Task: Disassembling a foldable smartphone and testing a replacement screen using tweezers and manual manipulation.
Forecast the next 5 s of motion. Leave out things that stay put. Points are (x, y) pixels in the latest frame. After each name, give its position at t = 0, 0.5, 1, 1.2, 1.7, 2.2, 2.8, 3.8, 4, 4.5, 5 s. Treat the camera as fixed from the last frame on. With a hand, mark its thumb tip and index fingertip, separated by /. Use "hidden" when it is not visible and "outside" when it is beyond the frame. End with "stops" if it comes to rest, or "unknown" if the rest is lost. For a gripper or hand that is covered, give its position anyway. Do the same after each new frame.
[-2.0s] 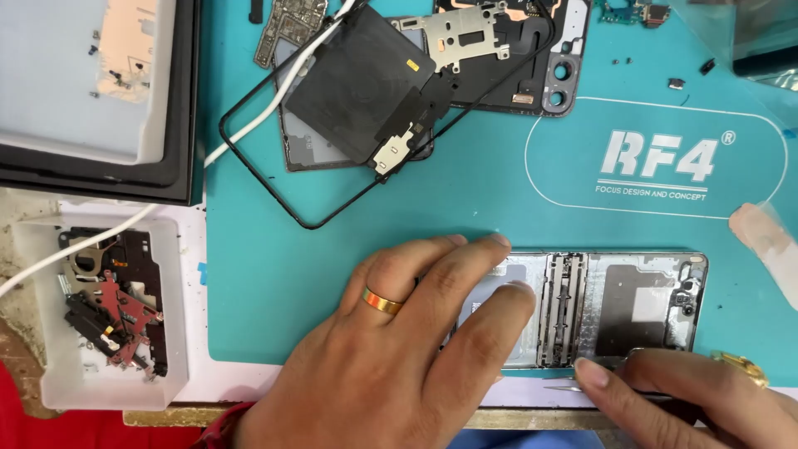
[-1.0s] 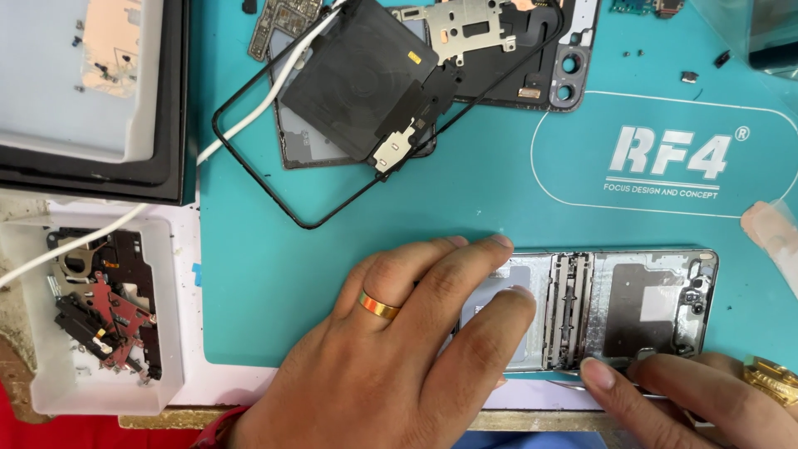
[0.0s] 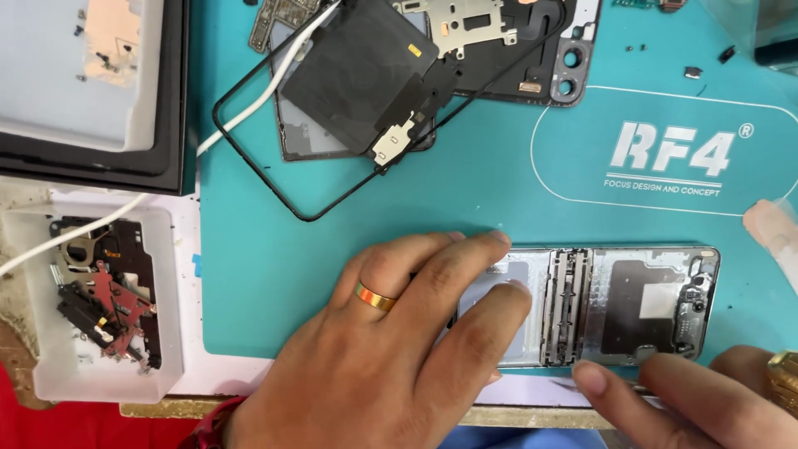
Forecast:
silver foldable phone frame: (567, 308) (569, 306) (571, 306) (568, 307) (571, 305) (567, 303) (562, 304) (572, 300) (568, 299) (570, 307) (589, 311)
curved metal tweezers: (642, 393) (640, 387) (633, 388) (630, 389) (606, 382) (642, 416) (683, 446) (649, 389) (643, 387) (703, 402) (647, 394)
left hand: (494, 323)/(514, 288) (495, 320)/(515, 288) (488, 310)/(512, 286) (488, 305)/(516, 286) (474, 303)/(514, 290) (506, 347)/(526, 313) (622, 403)/(616, 380) (376, 426)/(392, 416) (454, 383)/(451, 326) (465, 373)/(491, 299) (436, 361)/(483, 300)

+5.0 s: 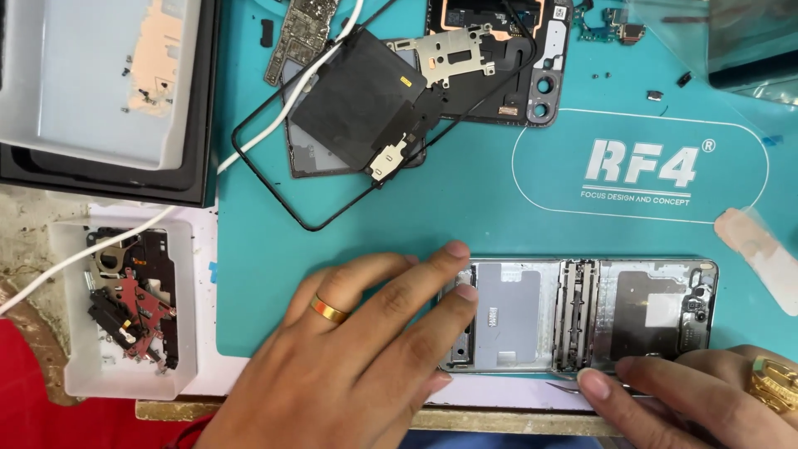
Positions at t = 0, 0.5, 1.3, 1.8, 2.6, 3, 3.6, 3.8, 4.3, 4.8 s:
curved metal tweezers: (633, 395) (624, 390) (608, 392) (626, 403) (641, 402) (646, 395) (653, 394) (649, 394) stops
left hand: (427, 359)/(467, 298) (430, 342)/(468, 276) (430, 359)/(462, 287) (442, 373)/(457, 293) (435, 371)/(452, 295) (437, 370)/(455, 297) (446, 375)/(456, 302) (445, 371)/(457, 300) stops
right hand: (625, 408)/(586, 368) (609, 381)/(571, 363) (602, 392)/(554, 363) (627, 414)/(572, 363) (628, 407)/(575, 356) (625, 395)/(584, 351) (641, 412)/(594, 359) (645, 411)/(588, 359) (636, 420)/(578, 359) (646, 407)/(582, 356)

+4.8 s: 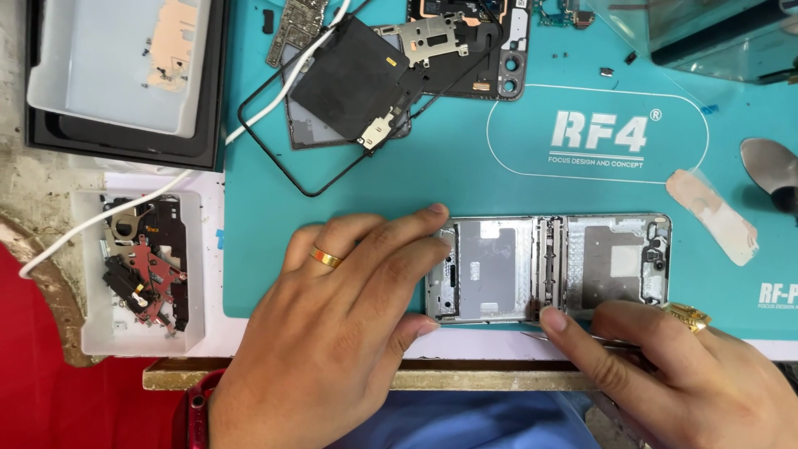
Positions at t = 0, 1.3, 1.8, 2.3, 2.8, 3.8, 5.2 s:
curved metal tweezers: (615, 344) (655, 347) (592, 337) (566, 333) (591, 350) (538, 340) (609, 337)
left hand: (438, 317)/(443, 249) (429, 323)/(445, 253) (400, 300)/(433, 246) (420, 294)/(431, 227) (428, 303)/(429, 229) (424, 301)/(421, 232) (432, 301)/(430, 233)
right hand: (619, 360)/(558, 312) (625, 360)/(598, 313) (614, 364)/(535, 311) (573, 371)/(511, 313) (590, 374)/(523, 313) (554, 382)/(486, 314) (591, 369)/(538, 303)

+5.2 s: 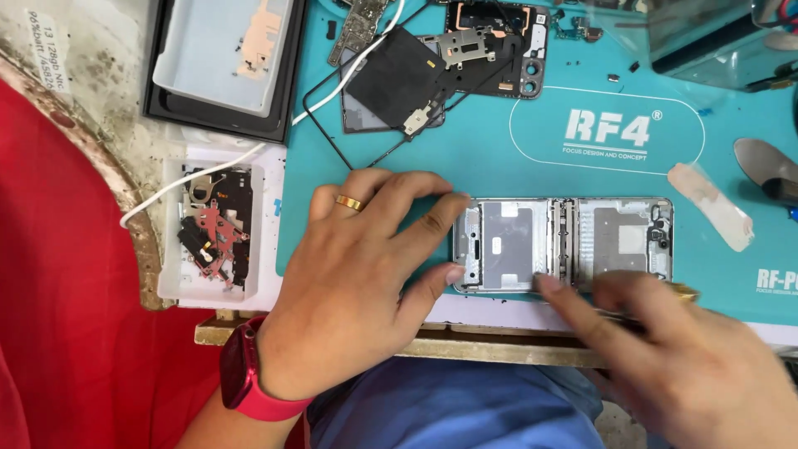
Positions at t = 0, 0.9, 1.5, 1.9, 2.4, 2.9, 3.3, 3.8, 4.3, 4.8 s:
silver foldable phone frame: (564, 244) (564, 245) (564, 245) (564, 245) (555, 252) (604, 244) (577, 208) (596, 218) (588, 238) (542, 234)
curved metal tweezers: (615, 318) (705, 350) (660, 370) outside (776, 404) (692, 357) (688, 276) (702, 328) (714, 311) (757, 300)
left hand: (462, 263)/(463, 206) (588, 446)/(599, 375) outside (549, 358)/(541, 290) (537, 309)/(565, 189) (634, 341)/(546, 210) (585, 328)/(562, 207) (595, 289)/(548, 191) (620, 298)/(619, 274) (611, 312)/(583, 294)
right hand: (599, 350)/(551, 285) (705, 342)/(715, 314) (658, 381)/(644, 330) (759, 324)/(733, 299) (716, 356)/(691, 322) (630, 323)/(607, 278) (644, 273)/(625, 254) (624, 337)/(655, 268) (624, 353)/(667, 269) (758, 307)/(761, 268)

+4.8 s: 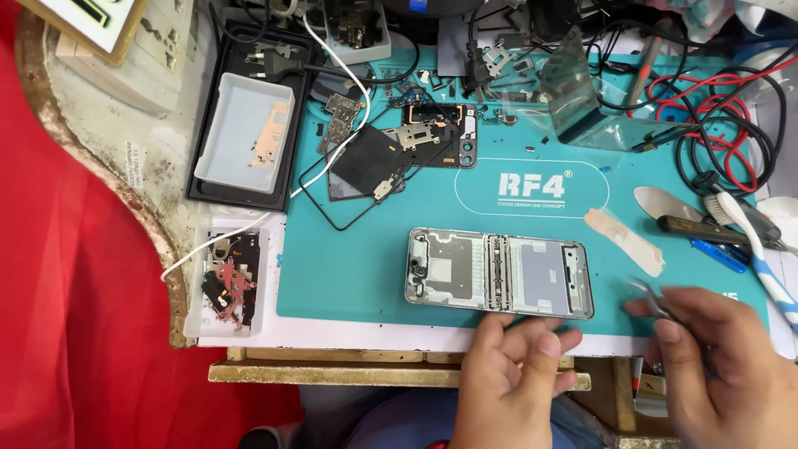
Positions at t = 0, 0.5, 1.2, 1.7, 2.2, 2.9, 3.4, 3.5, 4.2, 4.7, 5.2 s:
silver foldable phone frame: (497, 273) (498, 272) (476, 275) (474, 276) (476, 276) (475, 276) (476, 274) (476, 277) (477, 272) (478, 274) (471, 285)
curved metal tweezers: (667, 316) (673, 343) (594, 300) (593, 300) (591, 293) (588, 281) (584, 273) (592, 296) (586, 272) (598, 299) (703, 333)
left hand: (548, 333)/(534, 321) (514, 320)/(524, 223) (549, 307)/(517, 228) (543, 308)/(519, 225) (544, 310)/(522, 226) (543, 311)/(522, 223) (543, 309)/(522, 220) (543, 311)/(523, 221) (545, 309)/(524, 223) (546, 308)/(526, 222) (594, 354)/(565, 236)
right hand: (668, 321)/(666, 288) (665, 345)/(655, 314) (616, 345)/(593, 303) (612, 325)/(587, 307) (603, 316)/(585, 302) (602, 308)/(582, 288) (599, 304)/(579, 277) (609, 318)/(587, 298) (599, 305)/(582, 287) (615, 327)/(591, 305) (710, 353)/(707, 343)

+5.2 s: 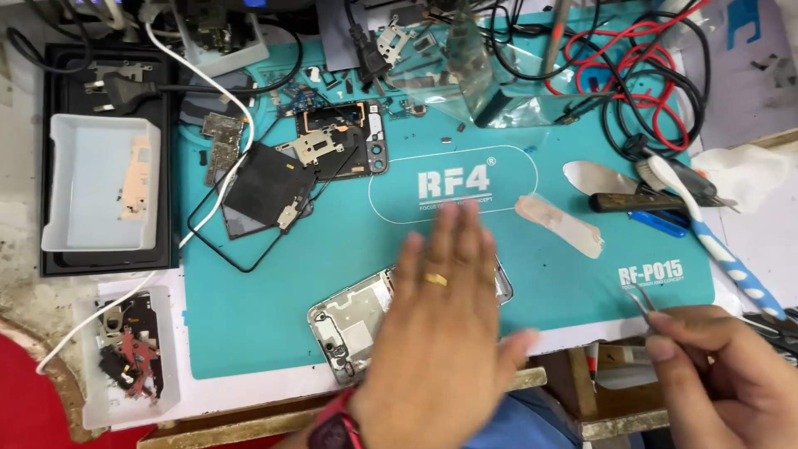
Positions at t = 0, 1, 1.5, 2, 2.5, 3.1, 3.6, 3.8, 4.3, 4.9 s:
silver foldable phone frame: (409, 307) (418, 295) stops
curved metal tweezers: (653, 318) (537, 277) (518, 258) (523, 267) (521, 265) (516, 255) (526, 265) (519, 259) (529, 273) (530, 272)
left hand: (546, 359)/(498, 238) (490, 325)/(447, 238) (489, 323)/(443, 233) stops
right hand: (662, 339)/(659, 328) (535, 283)/(518, 273) (534, 285)/(518, 283) (542, 303)/(521, 284) (543, 298)/(520, 276) (534, 284)/(518, 289) (547, 298)/(524, 287) (545, 295)/(522, 281) (552, 308)/(529, 292) (554, 306)/(536, 303)

